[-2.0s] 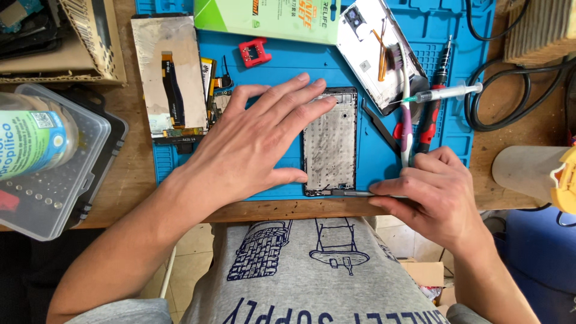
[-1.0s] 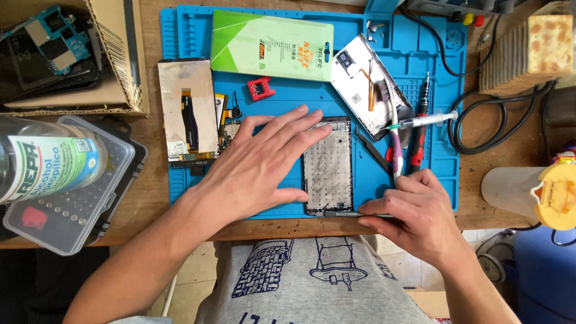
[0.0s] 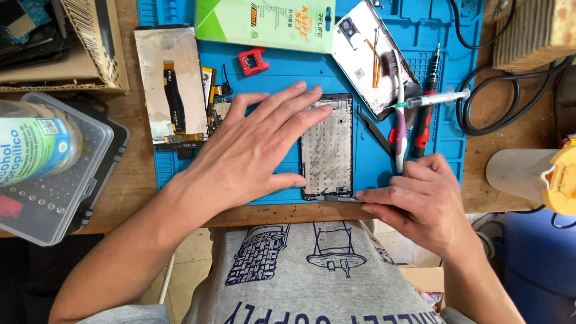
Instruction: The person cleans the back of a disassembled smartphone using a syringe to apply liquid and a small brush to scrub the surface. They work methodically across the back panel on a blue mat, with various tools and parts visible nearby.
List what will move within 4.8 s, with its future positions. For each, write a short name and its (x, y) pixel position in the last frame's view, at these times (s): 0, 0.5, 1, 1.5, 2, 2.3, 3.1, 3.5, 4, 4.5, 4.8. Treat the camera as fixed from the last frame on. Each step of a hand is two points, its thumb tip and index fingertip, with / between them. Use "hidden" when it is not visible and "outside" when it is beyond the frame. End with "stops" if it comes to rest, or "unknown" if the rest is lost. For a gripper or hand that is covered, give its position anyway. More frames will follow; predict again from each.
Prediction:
purple and white toothbrush: (400, 110) (400, 110) (400, 110) (401, 110) (407, 108) (410, 109) stops

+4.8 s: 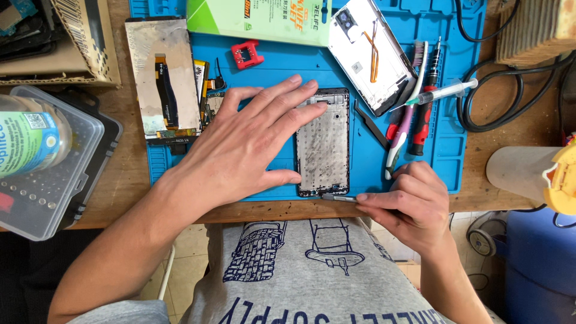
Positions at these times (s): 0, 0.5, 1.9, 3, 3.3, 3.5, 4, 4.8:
metal precision knife: (356, 200) (355, 198) (351, 201) (355, 205) (354, 203) (356, 204) (355, 199) (371, 193)
left hand: (298, 183)/(322, 104) (300, 182)/(322, 105) (299, 182)/(321, 107) (299, 183)/(320, 106) (299, 183)/(320, 107) (299, 183)/(320, 106) (300, 182)/(321, 107) (312, 200)/(304, 187)
right hand: (358, 204)/(360, 195) (361, 200)/(364, 196) (351, 205)/(358, 197) (357, 211)/(361, 201) (355, 209)/(361, 200) (359, 209)/(363, 199) (356, 207)/(362, 194) (373, 199)/(379, 188)

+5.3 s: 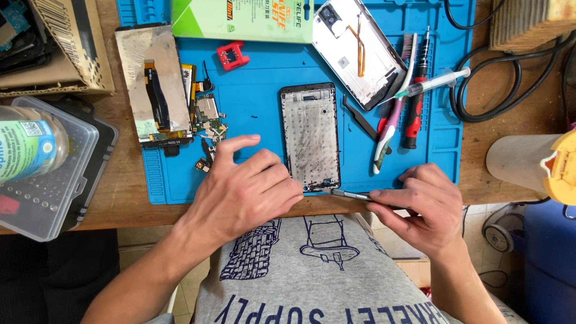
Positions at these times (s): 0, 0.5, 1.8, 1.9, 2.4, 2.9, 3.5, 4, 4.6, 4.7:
metal precision knife: (364, 197) (358, 198) (354, 195) (354, 195) (354, 195) (354, 195) (343, 194) stops
left hand: (302, 182)/(292, 190) (296, 167)/(285, 166) (294, 167)/(285, 180) (294, 163)/(285, 174) (298, 175)/(282, 189) (300, 174)/(285, 187) (289, 198)/(298, 148) (289, 197)/(298, 131) stops
right hand: (369, 204)/(375, 195) (359, 203)/(366, 195) (354, 201)/(362, 192) (354, 201)/(362, 192) (354, 201)/(362, 192) (353, 200)/(361, 192) (345, 200)/(350, 190) stops

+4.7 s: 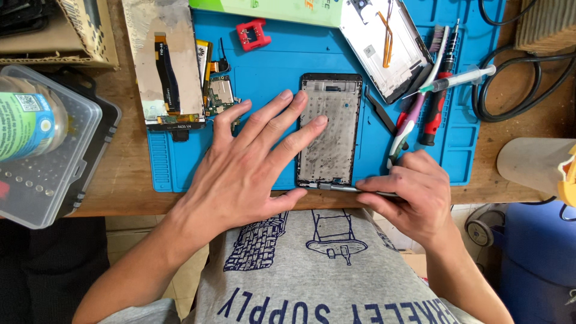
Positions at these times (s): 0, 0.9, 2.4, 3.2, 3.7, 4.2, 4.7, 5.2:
left hand: (303, 191)/(322, 119) (304, 191)/(323, 120) (306, 171)/(341, 82) (306, 172)/(340, 78) (308, 172)/(338, 77) stops
right hand: (359, 197)/(362, 184) (360, 197)/(366, 185) (365, 195)/(374, 185) (357, 196)/(364, 189) (369, 198)/(375, 188) (364, 201)/(369, 191) stops

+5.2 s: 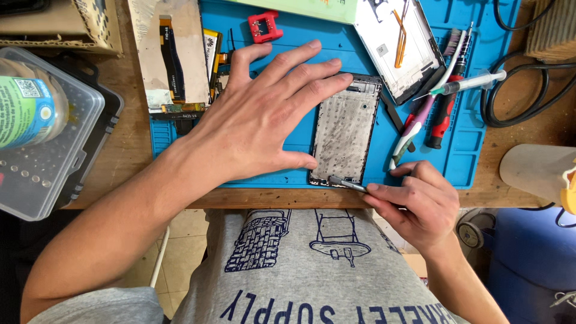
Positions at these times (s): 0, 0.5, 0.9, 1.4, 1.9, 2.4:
metal precision knife: (364, 189) (363, 193) (362, 195) (378, 188) (383, 192) (382, 191)
left hand: (312, 171)/(348, 76) (311, 171)/(347, 78) (311, 172)/(347, 79) (313, 171)/(345, 96) (320, 180)/(325, 173) (330, 165)/(319, 176)
right hand: (366, 198)/(372, 189) (367, 199)/(372, 193) (366, 203)/(371, 194) (382, 194)/(391, 189) stops

